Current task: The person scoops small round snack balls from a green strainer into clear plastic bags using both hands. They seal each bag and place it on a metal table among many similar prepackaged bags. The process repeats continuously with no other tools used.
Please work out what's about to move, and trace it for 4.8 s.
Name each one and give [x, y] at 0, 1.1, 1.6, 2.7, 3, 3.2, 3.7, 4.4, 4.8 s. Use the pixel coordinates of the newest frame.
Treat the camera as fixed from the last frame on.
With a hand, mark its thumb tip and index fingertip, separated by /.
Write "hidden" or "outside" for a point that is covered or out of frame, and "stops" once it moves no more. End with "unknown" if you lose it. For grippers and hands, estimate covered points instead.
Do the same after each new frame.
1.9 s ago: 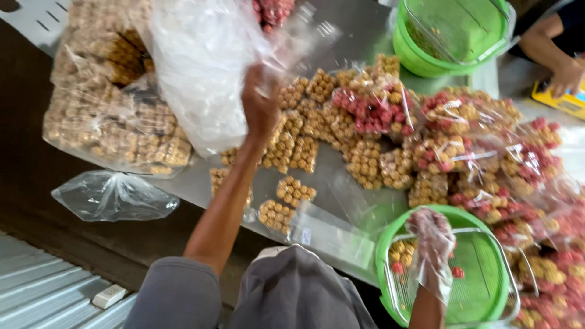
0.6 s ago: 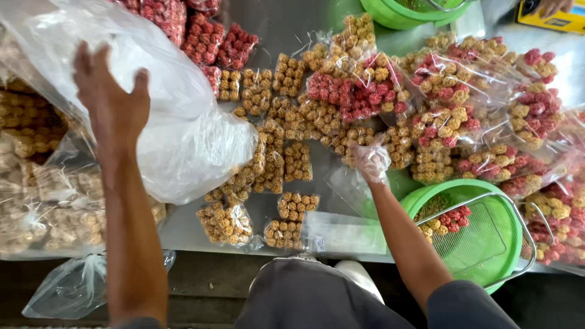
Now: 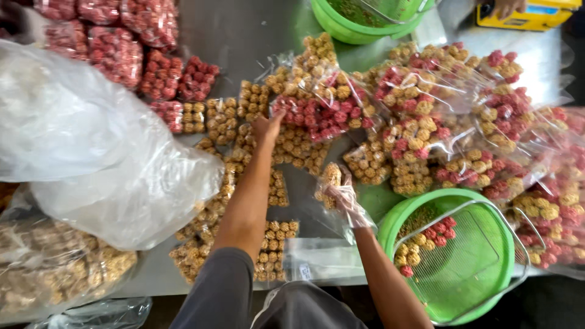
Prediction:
clear packet of red and tan snack balls: [292, 113] [459, 311] [475, 323] [448, 281] [444, 284] [447, 286] [448, 278] [454, 268] [458, 272]
left hand: [283, 110]/[265, 118] outside/[471, 277] outside/[490, 291] [462, 272]/[441, 278] [452, 271]/[443, 277] [451, 267]/[440, 270] [461, 263]/[439, 272] [458, 281]/[452, 275] [447, 284]/[443, 277]
right hand: [328, 189]/[327, 183] [491, 296]/[483, 280] [528, 299]/[512, 283] [469, 282]/[456, 272] [468, 283]/[455, 269] [479, 295]/[462, 278] [484, 290]/[472, 295] [476, 287]/[471, 280] [480, 293]/[472, 278]

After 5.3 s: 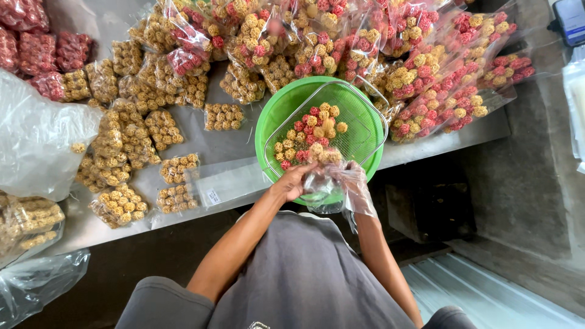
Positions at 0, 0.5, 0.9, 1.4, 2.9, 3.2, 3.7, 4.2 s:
clear packet of red and tan snack balls: [324, 175] [326, 188] [320, 200] [294, 182] hidden hidden hidden hidden
flat clear plastic bag: hidden hidden hidden hidden [206, 178] [218, 182] [161, 167] [139, 159]
left hand: [316, 169]/[316, 171] [320, 170]/[316, 171] [318, 182]/[316, 175] [286, 167]/[275, 155] unknown
right hand: [333, 169]/[338, 169] [332, 168]/[337, 168] [327, 175]/[330, 172] [298, 164]/[293, 159] [191, 169]/[196, 150] [200, 174]/[204, 172] [180, 159]/[173, 155] [156, 157]/[150, 129]

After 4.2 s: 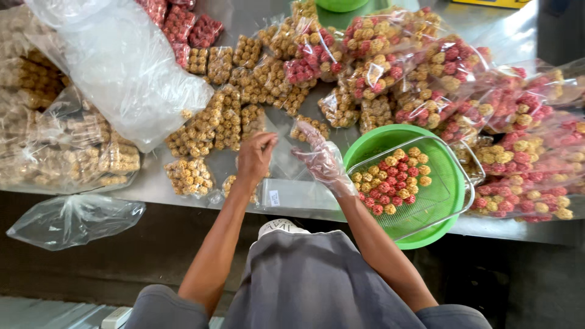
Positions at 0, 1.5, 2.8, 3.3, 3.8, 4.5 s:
flat clear plastic bag: [287, 151] [430, 186] [449, 201] [472, 204] [454, 193] [437, 175]
left hand: [275, 141]/[276, 134] [423, 160]/[429, 149] [445, 176]/[458, 162] [454, 178]/[470, 162] [427, 175]/[437, 174] [410, 171]/[416, 153]
right hand: [294, 153]/[299, 128] [445, 175]/[438, 159] [452, 180]/[461, 170] [473, 186]/[480, 176] [453, 166]/[463, 159] [440, 183]/[440, 186]

